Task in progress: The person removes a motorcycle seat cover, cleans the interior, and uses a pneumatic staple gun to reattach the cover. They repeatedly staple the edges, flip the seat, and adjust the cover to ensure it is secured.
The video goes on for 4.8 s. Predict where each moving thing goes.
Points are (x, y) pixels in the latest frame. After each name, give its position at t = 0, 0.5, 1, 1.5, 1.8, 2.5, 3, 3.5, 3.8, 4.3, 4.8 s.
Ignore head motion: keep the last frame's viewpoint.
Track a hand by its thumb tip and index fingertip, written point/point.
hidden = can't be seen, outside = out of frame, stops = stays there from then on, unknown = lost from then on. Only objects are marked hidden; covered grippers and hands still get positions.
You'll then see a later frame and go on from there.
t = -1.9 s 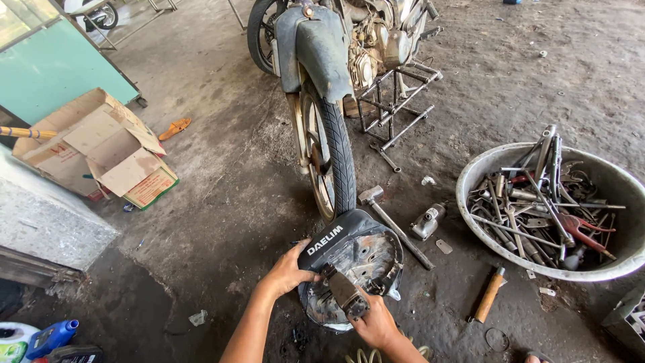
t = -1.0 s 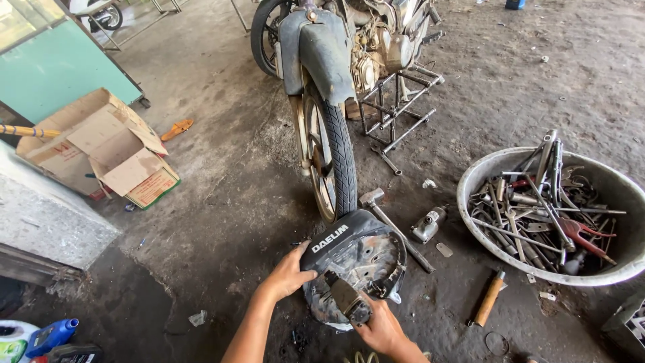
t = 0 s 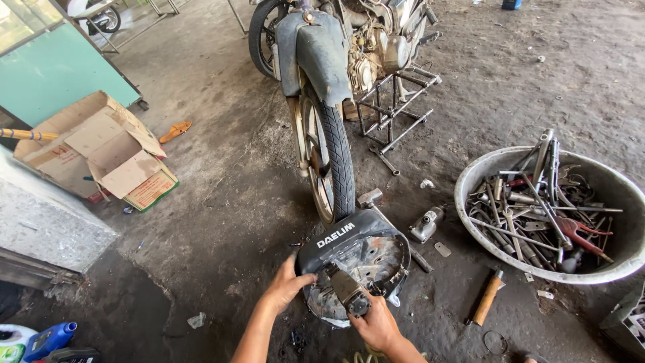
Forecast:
black motorcycle seat: (356, 262) (364, 265) (364, 264) (330, 266) (328, 276) (313, 294) (384, 311) (378, 309) stops
metal pneumatic staple gun: (348, 290) (343, 300) (340, 298) (416, 280) (458, 311) stops
left hand: (316, 280)/(305, 252) (317, 281)/(316, 247) (316, 282)/(314, 246) (296, 289)/(282, 255) (281, 297)/(280, 254) (272, 319)/(269, 277) (340, 264)/(343, 250) (340, 277)/(340, 267) (333, 268)/(338, 264) (336, 270)/(339, 266) (325, 281)/(335, 267)
right hand: (353, 314)/(349, 304) (358, 327)/(356, 294) (356, 325)/(349, 298) (412, 294)/(412, 292) (451, 316)/(459, 297) (355, 277)/(358, 260) (366, 265)/(368, 258) (363, 276)/(372, 267) (363, 276)/(370, 267) (362, 276)/(355, 274) (363, 275)/(349, 261)

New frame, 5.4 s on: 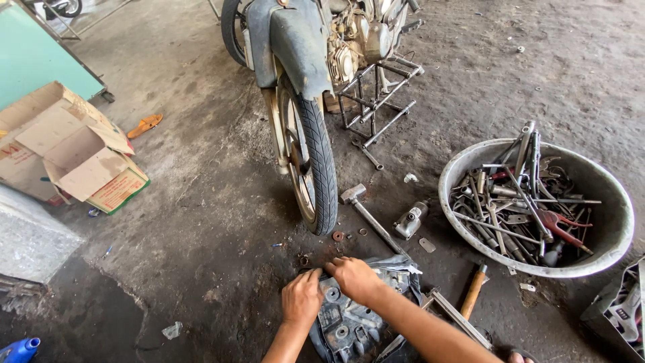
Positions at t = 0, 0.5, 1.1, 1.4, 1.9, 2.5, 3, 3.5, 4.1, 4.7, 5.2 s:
black motorcycle seat: (361, 311) (360, 311) (356, 314) (353, 311) (358, 314) (355, 313) (356, 317) (353, 309) (349, 306) (361, 303) (360, 292)
left hand: (312, 283)/(315, 267) (311, 282)/(315, 265) (301, 288)/(307, 272) (296, 291)/(301, 274) (310, 290)/(311, 277) (329, 301)/(320, 283) (319, 288)/(323, 272) (324, 321)/(325, 300) (298, 296)/(326, 303) (360, 342)/(349, 285) (362, 327)/(359, 288)
right hand: (340, 275)/(332, 265) (338, 276)/(330, 266) (355, 271)/(351, 262) (372, 273)/(370, 266) (355, 277)/(377, 276) (354, 285)/(343, 274) (353, 286)/(349, 275) (358, 311)/(341, 286) (366, 345)/(350, 320) (365, 335)/(354, 314) (407, 296)/(410, 281)

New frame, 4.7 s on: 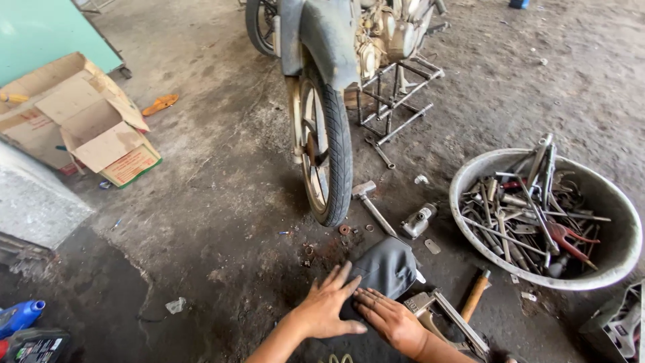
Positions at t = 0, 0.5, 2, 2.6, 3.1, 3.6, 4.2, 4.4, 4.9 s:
black motorcycle seat: (365, 292) (363, 283) (355, 276) (353, 283) (355, 300) (352, 300) (355, 305) stops
left hand: (361, 329)/(354, 274) (363, 317)/(364, 278) (362, 282)/(362, 261) (320, 268)/(324, 254) (327, 285)/(340, 259) (339, 273)/(342, 265) (351, 281)/(351, 272) (358, 282)/(350, 282) (345, 282)/(349, 284)
right hand: (367, 323)/(358, 302) (410, 291)/(414, 277) (395, 266)/(407, 267) (378, 254)/(371, 233) (370, 265)/(365, 250) (366, 268)/(362, 255) (372, 271)/(372, 271) (371, 270)/(371, 270) (371, 281)/(376, 282)

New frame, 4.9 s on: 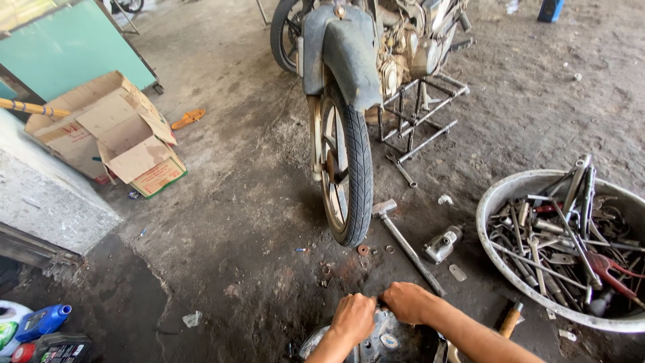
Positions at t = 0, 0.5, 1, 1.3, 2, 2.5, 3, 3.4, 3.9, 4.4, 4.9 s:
black motorcycle seat: (373, 335) (375, 302) (379, 305) (386, 299) (386, 308) (385, 309) (382, 309) (402, 309) (402, 312) (400, 305) (391, 301)
left hand: (363, 304)/(367, 307) (368, 281)/(358, 252) (363, 284)/(361, 261) (364, 287)/(364, 262) (360, 291)/(364, 270) (356, 292)/(360, 257) (363, 293)/(362, 270) (371, 342)/(361, 273) (386, 349)/(372, 287) (361, 301)/(363, 281) (338, 302)/(342, 278)
right hand: (390, 304)/(396, 305) (374, 279)/(368, 268) (377, 281)/(371, 258) (380, 283)/(377, 263) (394, 283)/(386, 257) (379, 287)/(374, 266) (382, 291)/(371, 266) (406, 306)/(394, 278) (432, 311)/(418, 285) (414, 290)/(403, 265) (381, 285)/(370, 265)

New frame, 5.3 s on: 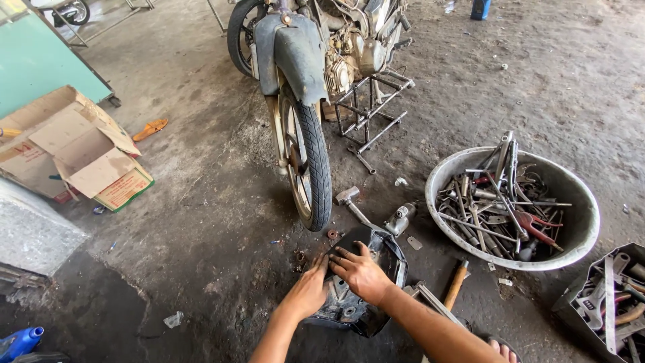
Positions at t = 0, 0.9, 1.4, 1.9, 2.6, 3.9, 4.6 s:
metal pneumatic staple gun: (429, 302) (429, 302) (429, 302) (459, 310) (415, 298) (364, 302) (350, 306)
left hand: (332, 280)/(325, 253) (325, 281)/(323, 256) (320, 278)/(322, 253) (316, 278)/(325, 247) (314, 286)/(314, 254) (308, 292)/(299, 264) (314, 288)/(298, 260)
right hand: (341, 275)/(332, 261) (336, 276)/(331, 263) (377, 253)/(388, 229) (427, 322)/(432, 307) (366, 291)/(355, 287) (350, 303)/(348, 307) (344, 306)/(335, 301)

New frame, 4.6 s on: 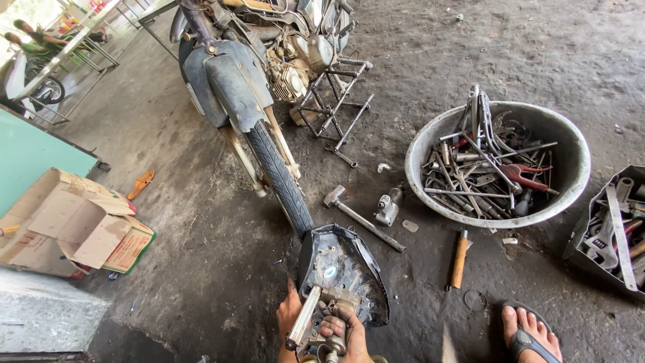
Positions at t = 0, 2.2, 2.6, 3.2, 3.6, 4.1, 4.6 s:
black motorcycle seat: (341, 280) hidden (339, 286) (321, 300) (320, 318) (329, 342) (355, 308)
metal pneumatic staple gun: (324, 315) (312, 326) (311, 330) (436, 273) (400, 308) stops
right hand: (340, 308)/(330, 306) (328, 319)/(313, 317) (333, 313)/(324, 313) (431, 279)/(436, 259) (324, 333)/(301, 281) (323, 320)/(342, 304) (345, 279)/(364, 278)

